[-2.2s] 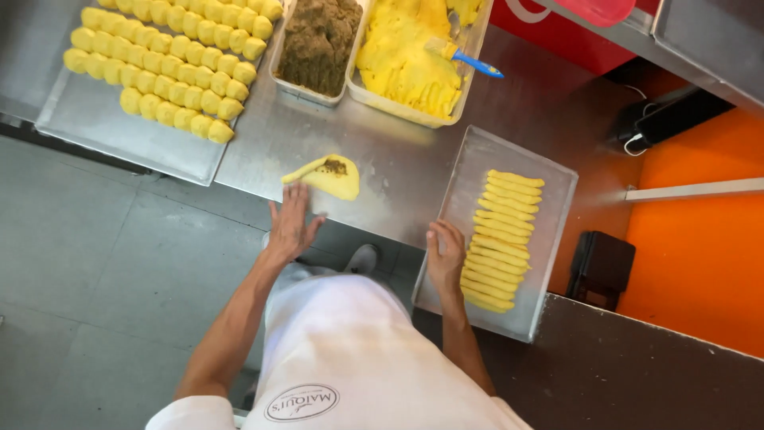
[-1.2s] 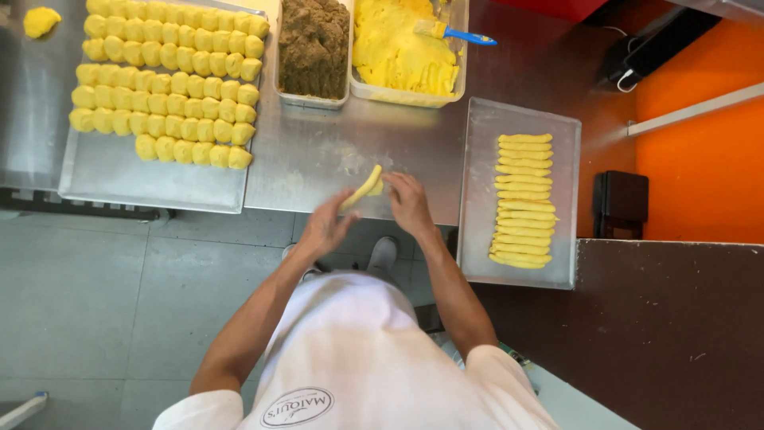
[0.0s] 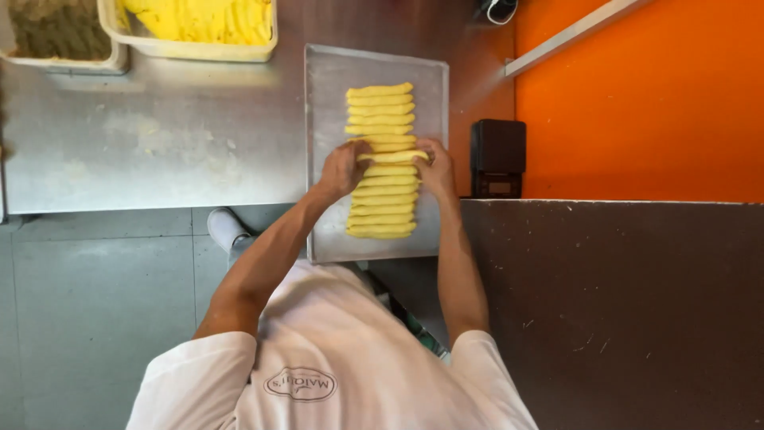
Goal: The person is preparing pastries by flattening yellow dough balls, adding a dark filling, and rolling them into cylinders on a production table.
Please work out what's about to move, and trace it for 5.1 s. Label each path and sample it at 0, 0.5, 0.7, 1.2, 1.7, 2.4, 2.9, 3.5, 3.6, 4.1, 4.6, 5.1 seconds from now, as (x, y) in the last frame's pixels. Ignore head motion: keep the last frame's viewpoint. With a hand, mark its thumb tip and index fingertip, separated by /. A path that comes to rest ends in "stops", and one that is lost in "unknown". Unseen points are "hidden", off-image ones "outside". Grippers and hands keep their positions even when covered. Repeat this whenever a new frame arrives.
yellow dough piece: outside outside outside outside (105, 170) (141, 162) (173, 155) (164, 152) (154, 152) (111, 155) (119, 155) (94, 160)
left hand: (370, 162)/(371, 150) (223, 147)/(222, 118) outside outside (101, 170)/(104, 156) (142, 157)/(143, 147) (173, 161)/(173, 148) (156, 154)/(158, 142) (143, 155)/(146, 142) (35, 156)/(25, 136) outside outside
right hand: (414, 159)/(417, 143) (278, 104)/(281, 74) (229, 58)/(226, 27) (210, 58)/(226, 43) (207, 47)/(182, 70) (124, 209)/(131, 181) (184, 194)/(192, 176) (149, 185)/(149, 155) (142, 179)/(150, 150) (66, 188)/(47, 155) (121, 182)/(134, 150) outside/(2, 153)

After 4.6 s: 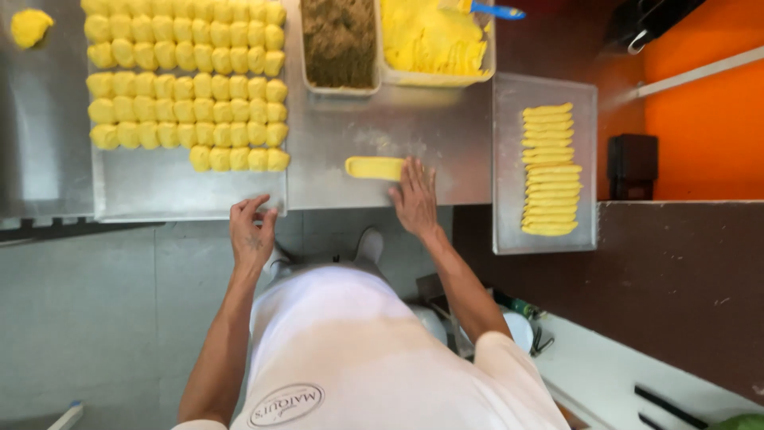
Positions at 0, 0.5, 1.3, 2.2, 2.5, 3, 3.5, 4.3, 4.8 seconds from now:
yellow dough piece: (380, 168) (367, 173) (390, 171) (372, 158) (372, 158) (372, 158) (372, 158) (374, 156) (367, 158)
portion of dark brown filling: hidden hidden hidden hidden hidden (374, 101) (357, 81) (364, 123) (369, 147)
left hand: (272, 211)/(266, 197) (254, 209)/(253, 193) (384, 173)/(382, 161) (352, 114)/(345, 104) (347, 112)/(341, 100) (319, 128)/(321, 123) (220, 198)/(220, 190) (250, 228)/(253, 218) (323, 247)/(325, 234)
right hand: (389, 190)/(402, 165) (292, 192)/(305, 167) (394, 186)/(402, 154) (369, 94)/(376, 75) (355, 109)/(354, 89) (392, 116)/(373, 93) (362, 91)/(356, 74) (356, 167)/(345, 142) (420, 177)/(397, 159)

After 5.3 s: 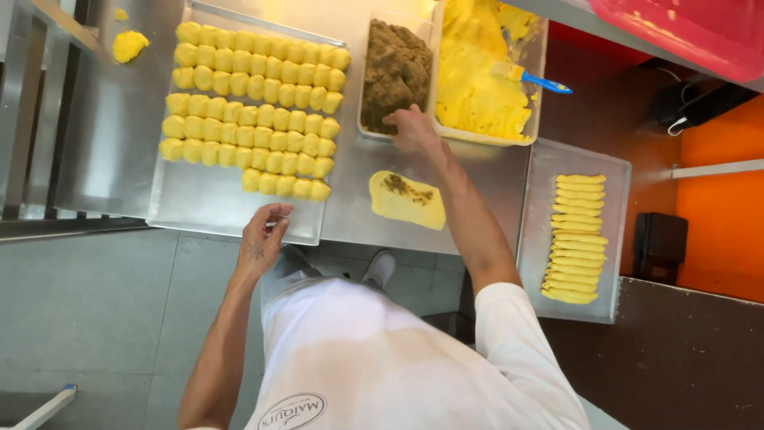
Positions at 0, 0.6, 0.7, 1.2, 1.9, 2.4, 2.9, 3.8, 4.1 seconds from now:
left hand: (286, 220)/(288, 210) (314, 278)/(313, 267) (320, 283)/(318, 271) (294, 249)/(296, 239) (311, 237)/(313, 227) (305, 224)/(308, 212) (262, 195)/(267, 187) (275, 221)/(276, 209) (252, 223)/(256, 212)
right hand: (401, 137)/(386, 123) (422, 184)/(419, 164) (415, 212)/(421, 186) (398, 216)/(421, 194) (421, 223)/(436, 200) (393, 227)/(415, 197) (442, 213)/(473, 194) (401, 138)/(394, 130) (396, 176)/(400, 152)

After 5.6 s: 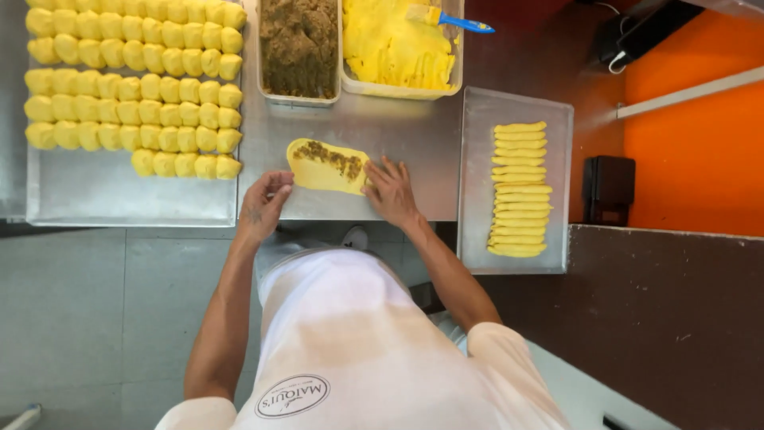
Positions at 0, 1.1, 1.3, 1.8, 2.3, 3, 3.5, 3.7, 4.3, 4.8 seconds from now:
yellow dough piece: (328, 167) (329, 170) (336, 168) (347, 174) (355, 180) (362, 193) (424, 194) (506, 175) (524, 180) (524, 180)
portion of dark brown filling: (330, 158) (330, 158) (330, 158) (347, 167) hidden hidden hidden hidden hidden hidden
left hand: (291, 187)/(291, 177) (298, 159)/(290, 139) (310, 154)/(291, 131) (332, 180)/(314, 154) (342, 196)/(324, 166) (353, 250)/(344, 213) (423, 206)/(421, 196) (501, 185)/(508, 176) (428, 193)/(434, 184) (122, 154)/(119, 155)
right hand: (362, 190)/(364, 169) (302, 123)/(311, 80) (359, 160)/(355, 133) (468, 186)/(450, 178) (401, 192)/(389, 181) (383, 213)/(365, 192) (458, 194)/(455, 180) (537, 179)/(538, 166) (487, 139)/(494, 114) (438, 89)/(438, 93)

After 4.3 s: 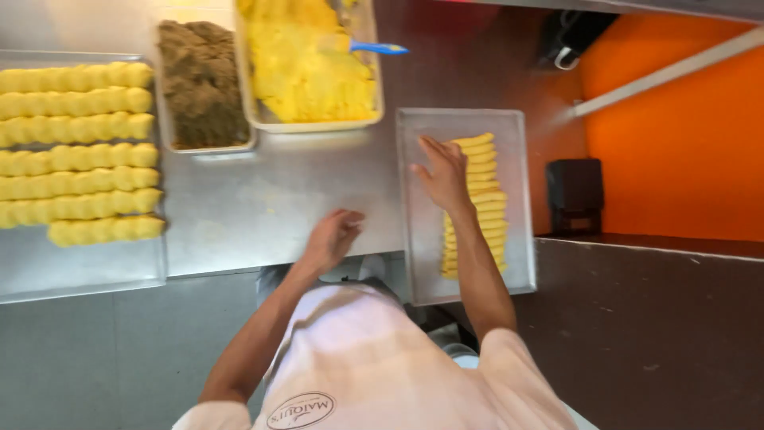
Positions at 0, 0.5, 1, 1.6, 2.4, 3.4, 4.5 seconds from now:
yellow dough piece: (61, 233) (50, 223) (90, 243) (235, 317) (283, 223) (292, 227) (290, 230)
left hand: (358, 230)/(363, 220) (31, 230)/(36, 228) (94, 248)/(74, 234) (239, 319)/(237, 299) (281, 216)/(290, 210) (287, 226)/(291, 214) (285, 228)/(277, 220)
right hand: (414, 167)/(417, 141) (359, 120)/(361, 123) (352, 140)/(358, 128) (344, 129)/(343, 114) (267, 257)/(275, 230) (288, 258)/(295, 231) (318, 253)/(327, 231)

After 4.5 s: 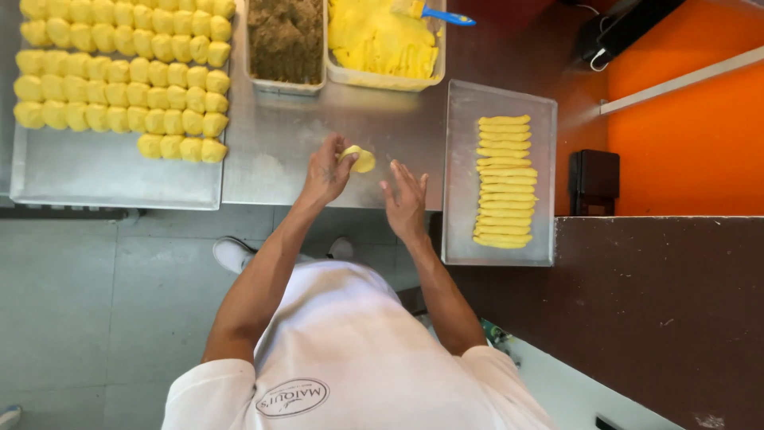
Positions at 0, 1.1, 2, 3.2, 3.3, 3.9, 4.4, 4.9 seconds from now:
yellow dough piece: (358, 159) (324, 168) (328, 169) (323, 160) (322, 160) (319, 157) (319, 157) (325, 160)
portion of dark brown filling: hidden hidden hidden hidden hidden hidden (303, 67) (309, 106)
left hand: (355, 155)/(349, 147) (287, 169)/(289, 150) (258, 137)/(254, 121) (316, 131)/(302, 121) (312, 127)/(298, 119) (298, 111)/(287, 89) (296, 113)/(288, 90) (170, 216)/(161, 206)
right hand: (382, 183)/(392, 164) (283, 192)/(296, 164) (320, 201)/(332, 174) (324, 134)/(346, 118) (317, 137)/(336, 119) (309, 101)/(305, 71) (304, 84)/(295, 59) (304, 159)/(290, 139)

